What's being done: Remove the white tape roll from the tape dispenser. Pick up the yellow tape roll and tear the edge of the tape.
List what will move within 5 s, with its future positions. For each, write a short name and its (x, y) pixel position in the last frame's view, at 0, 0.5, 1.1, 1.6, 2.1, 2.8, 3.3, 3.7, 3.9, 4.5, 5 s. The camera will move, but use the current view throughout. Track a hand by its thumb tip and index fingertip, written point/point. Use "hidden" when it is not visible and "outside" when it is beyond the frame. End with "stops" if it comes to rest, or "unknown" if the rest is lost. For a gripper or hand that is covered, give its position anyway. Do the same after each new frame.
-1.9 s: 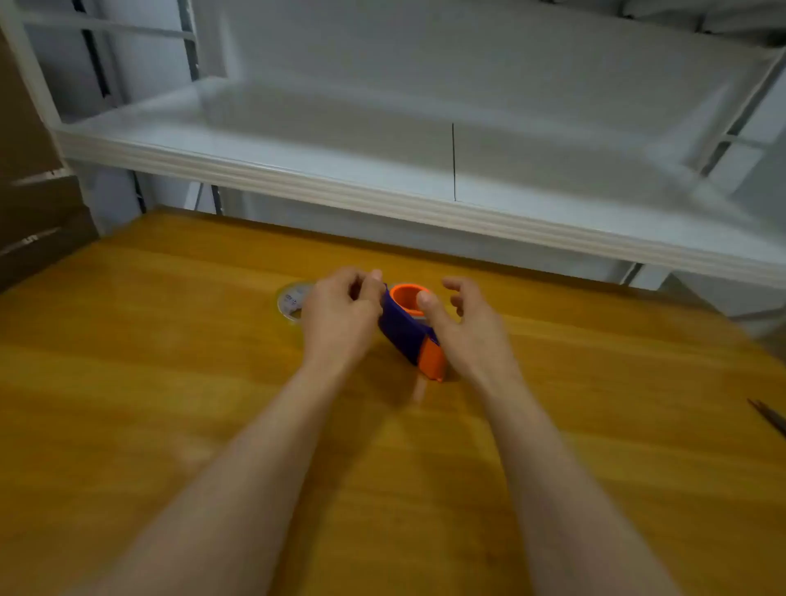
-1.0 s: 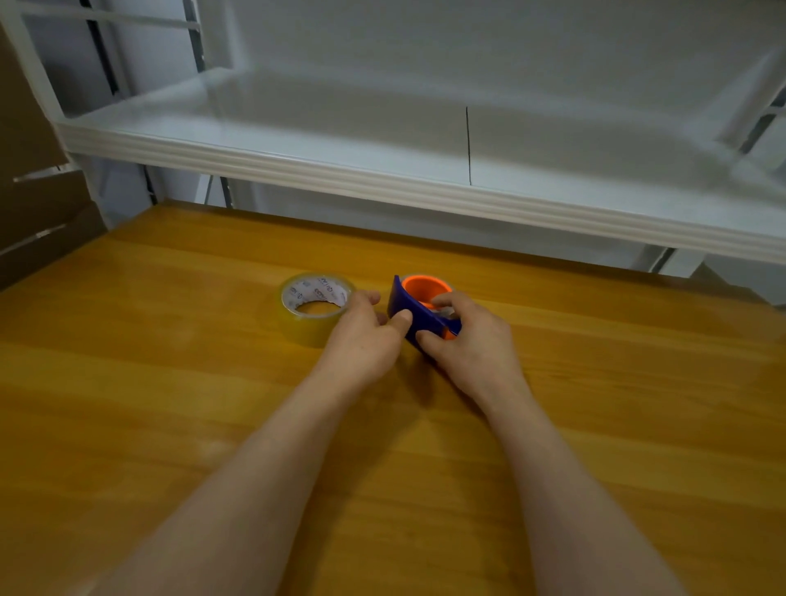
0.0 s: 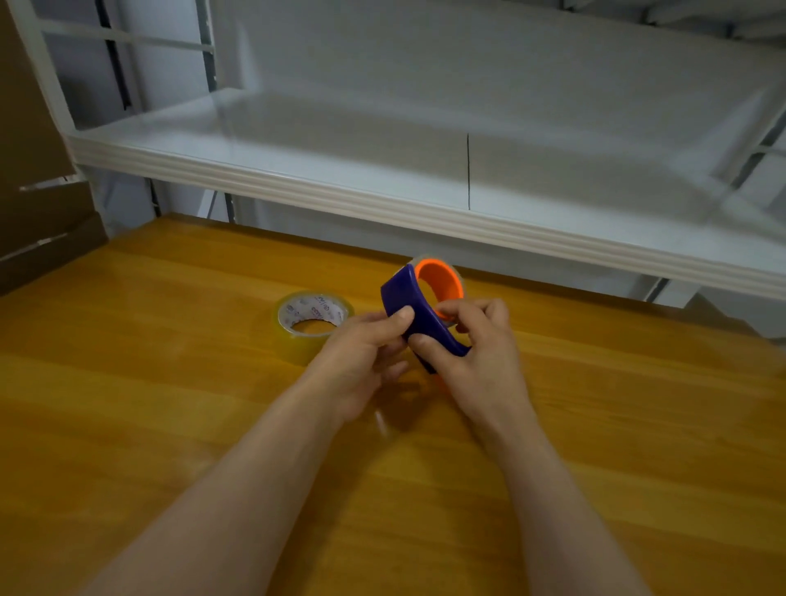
orange and blue tape dispenser: (424, 312) (424, 306) (448, 267) (452, 313) (455, 352) (427, 338) (418, 336) (414, 338) (407, 339) (407, 346) (403, 350)
white tape roll: (436, 283) (429, 267) (499, 275) (490, 301) (486, 320) (461, 302) (446, 304) (444, 306) (449, 302) (526, 358) (551, 363)
left hand: (415, 319)/(412, 317) (436, 328)/(430, 294) (458, 321)/(396, 253) (426, 347)/(441, 294) (448, 376)/(436, 306) (406, 312)/(420, 299) (392, 305)/(410, 296) (393, 312)/(408, 302) (389, 313)/(400, 302) (383, 321)/(391, 309) (384, 322)/(391, 313)
right hand: (416, 336)/(433, 305) (455, 313)/(438, 286) (493, 305)/(481, 274) (513, 290)/(488, 292) (518, 289)/(490, 299) (478, 301)/(465, 297) (436, 339)/(444, 309) (442, 335)/(445, 319) (457, 328)/(463, 317) (541, 368)/(525, 365) (475, 336)/(472, 306)

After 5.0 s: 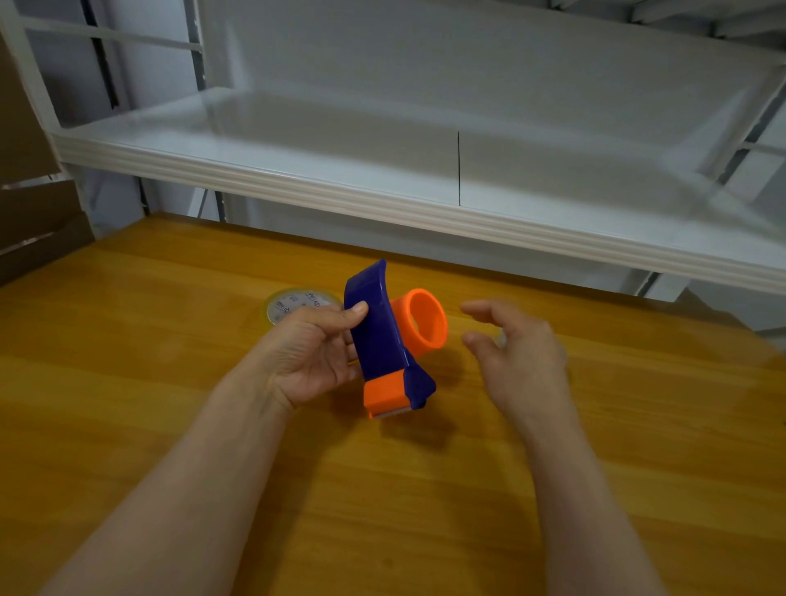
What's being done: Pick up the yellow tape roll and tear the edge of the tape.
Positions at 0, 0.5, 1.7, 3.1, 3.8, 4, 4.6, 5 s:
orange and blue tape dispenser: (391, 340) (396, 343) (292, 262) (321, 310) (342, 340) (342, 343) (310, 306) (310, 306)
yellow tape roll: (297, 310) (297, 310) hidden (402, 296) (425, 292) (408, 290) (392, 279) (391, 275)
left hand: (373, 314)/(381, 306) (380, 299)/(387, 306) (271, 247)/(276, 250) (316, 286)/(314, 293) (329, 311)/(324, 327) (325, 312)/(321, 330) (383, 252)/(408, 294) (422, 312)/(423, 292)
right hand: (465, 329)/(461, 298) (431, 341)/(428, 330) (399, 312)/(399, 272) (411, 319)/(416, 311) (435, 323)/(438, 311) (428, 328)/(428, 308) (403, 342)/(409, 322) (423, 320)/(416, 324)

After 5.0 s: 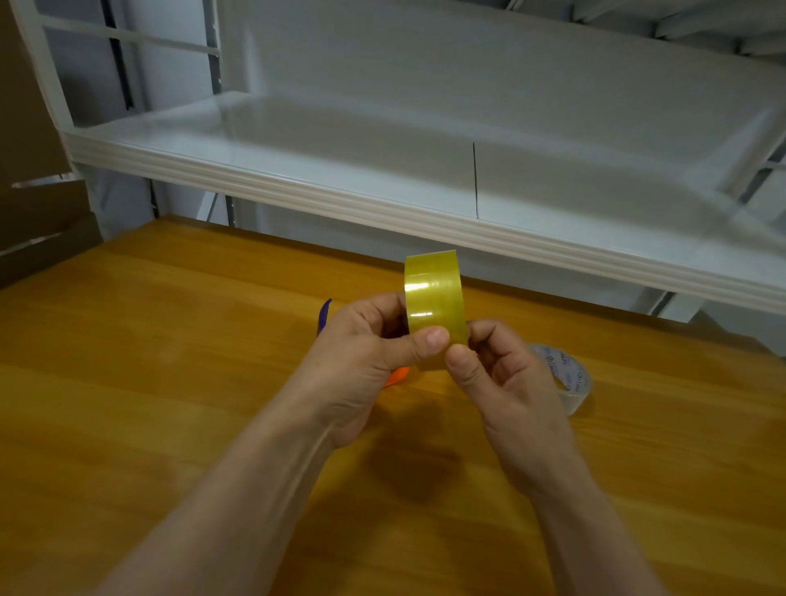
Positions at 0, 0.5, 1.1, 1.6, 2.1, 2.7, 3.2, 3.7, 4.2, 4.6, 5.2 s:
yellow tape roll: (435, 307) (424, 312) (426, 323) (434, 316) (438, 315) (441, 320) (452, 318) (455, 327) (466, 345) (450, 382) (454, 379)
left hand: (447, 336)/(446, 313) (437, 309)/(439, 306) (446, 327)/(448, 315) (448, 339)/(447, 304) (441, 317)/(452, 300) (446, 310)/(458, 308) (469, 347)/(471, 314) (478, 358)/(482, 326) (466, 335)/(406, 353) (445, 362)/(468, 335) (456, 348)/(484, 332)
right hand: (450, 346)/(440, 348) (440, 356)/(433, 339) (450, 354)/(434, 347) (456, 346)/(445, 334) (463, 346)/(457, 338) (466, 344)/(459, 343) (474, 339)/(464, 340) (477, 337)/(470, 350) (489, 336)/(495, 366) (466, 371)/(469, 382) (478, 339)/(476, 321)

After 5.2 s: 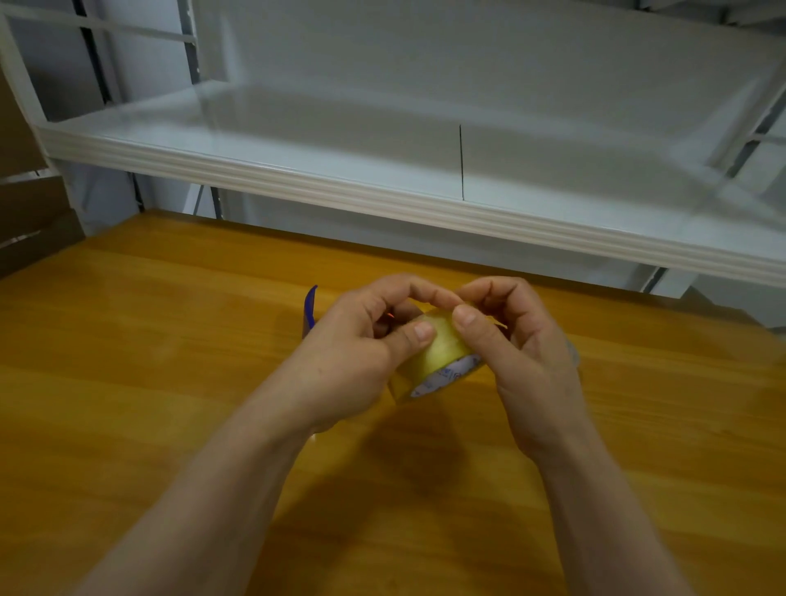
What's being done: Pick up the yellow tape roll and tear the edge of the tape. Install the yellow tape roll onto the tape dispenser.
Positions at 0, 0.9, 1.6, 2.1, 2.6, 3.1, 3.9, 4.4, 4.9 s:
orange and blue tape dispenser: (311, 312) (311, 312) (311, 312) (311, 312) (311, 312) (311, 312) (311, 312) (346, 350) (341, 341)
yellow tape roll: (436, 355) (425, 322) (422, 315) (422, 319) (421, 323) (425, 326) (440, 362) (447, 354) (458, 347)
left hand: (437, 325)/(464, 307) (407, 294)/(415, 276) (395, 282)/(403, 283) (398, 289)/(399, 290) (408, 296)/(375, 251) (407, 297)/(410, 267) (385, 286)/(384, 241) (329, 303)/(297, 325) (313, 334)/(319, 337)
right hand: (458, 314)/(457, 297) (422, 328)/(447, 277) (414, 334)/(442, 297) (413, 326)/(449, 272) (412, 329)/(447, 275) (417, 326)/(432, 274) (444, 319)/(444, 318) (458, 318)/(456, 311) (466, 313)/(465, 308)

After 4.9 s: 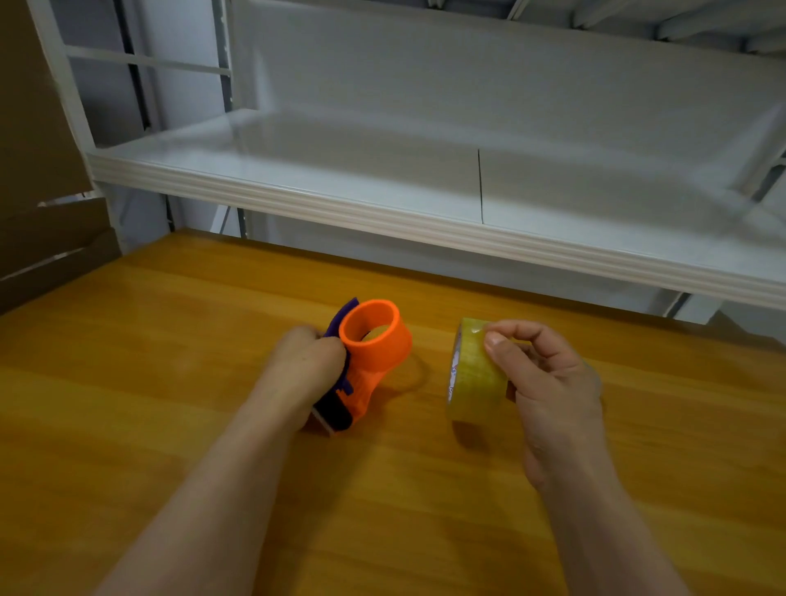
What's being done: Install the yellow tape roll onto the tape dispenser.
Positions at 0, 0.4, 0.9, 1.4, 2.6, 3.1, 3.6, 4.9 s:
orange and blue tape dispenser: (362, 361) (369, 343) (374, 331) (437, 355) (440, 322) (421, 335) (409, 333) (405, 329)
yellow tape roll: (479, 371) (485, 363) (482, 369) (486, 371) (495, 345) (478, 347) (456, 359) (456, 356)
left hand: (335, 353)/(340, 357) (361, 332)/(365, 330) (367, 285)/(355, 289) (416, 292)/(435, 326) (457, 382)/(426, 369) (407, 342)/(389, 295) (378, 360)/(397, 329) (411, 337)/(418, 303)
right hand: (487, 338)/(487, 333) (495, 332)/(497, 325) (492, 334)/(493, 330) (500, 334)/(501, 329) (508, 323)/(511, 316) (489, 335)/(492, 328) (469, 353)/(465, 345) (475, 348)/(468, 340)

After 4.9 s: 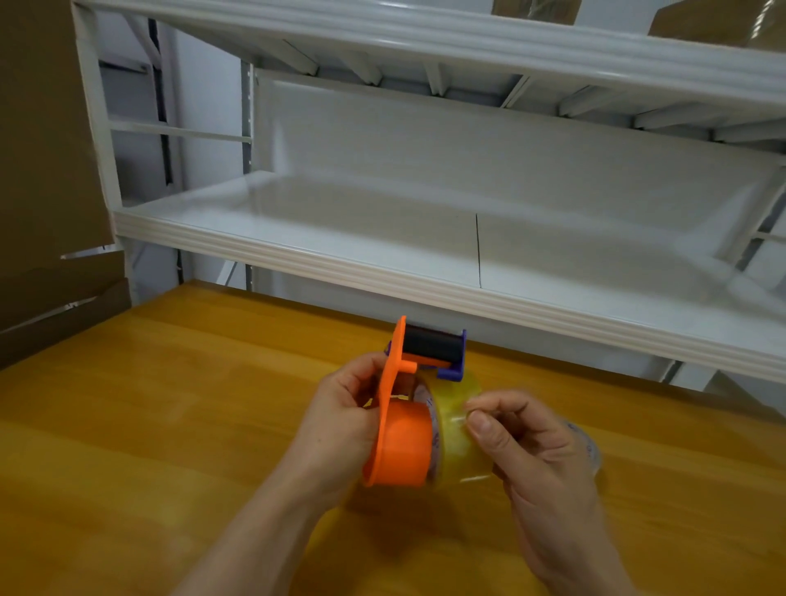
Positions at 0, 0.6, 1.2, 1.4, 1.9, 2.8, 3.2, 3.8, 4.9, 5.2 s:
orange and blue tape dispenser: (407, 403) (408, 400) (400, 392) (392, 388) (376, 389) (432, 388) (435, 386) (452, 406) (440, 417) (443, 419)
yellow tape roll: (456, 431) (457, 427) (460, 427) (460, 427) (474, 449) (460, 500) (447, 490) (448, 508) (449, 497) (447, 495)
left hand: (411, 406)/(419, 373) (389, 407)/(409, 380) (382, 409)/(402, 381) (380, 405)/(395, 373) (377, 369)/(394, 369) (442, 408)/(453, 400) (406, 387)/(452, 390) (465, 396)/(461, 430) (434, 381)/(438, 402) (465, 476)/(449, 406)
right hand: (474, 424)/(467, 417) (470, 422)/(466, 414) (476, 420)/(472, 415) (482, 422)/(475, 411) (532, 436)/(513, 433) (496, 425)/(491, 431) (500, 436)/(488, 435) (486, 434)/(467, 430) (482, 412)/(474, 417) (483, 409)/(473, 413)

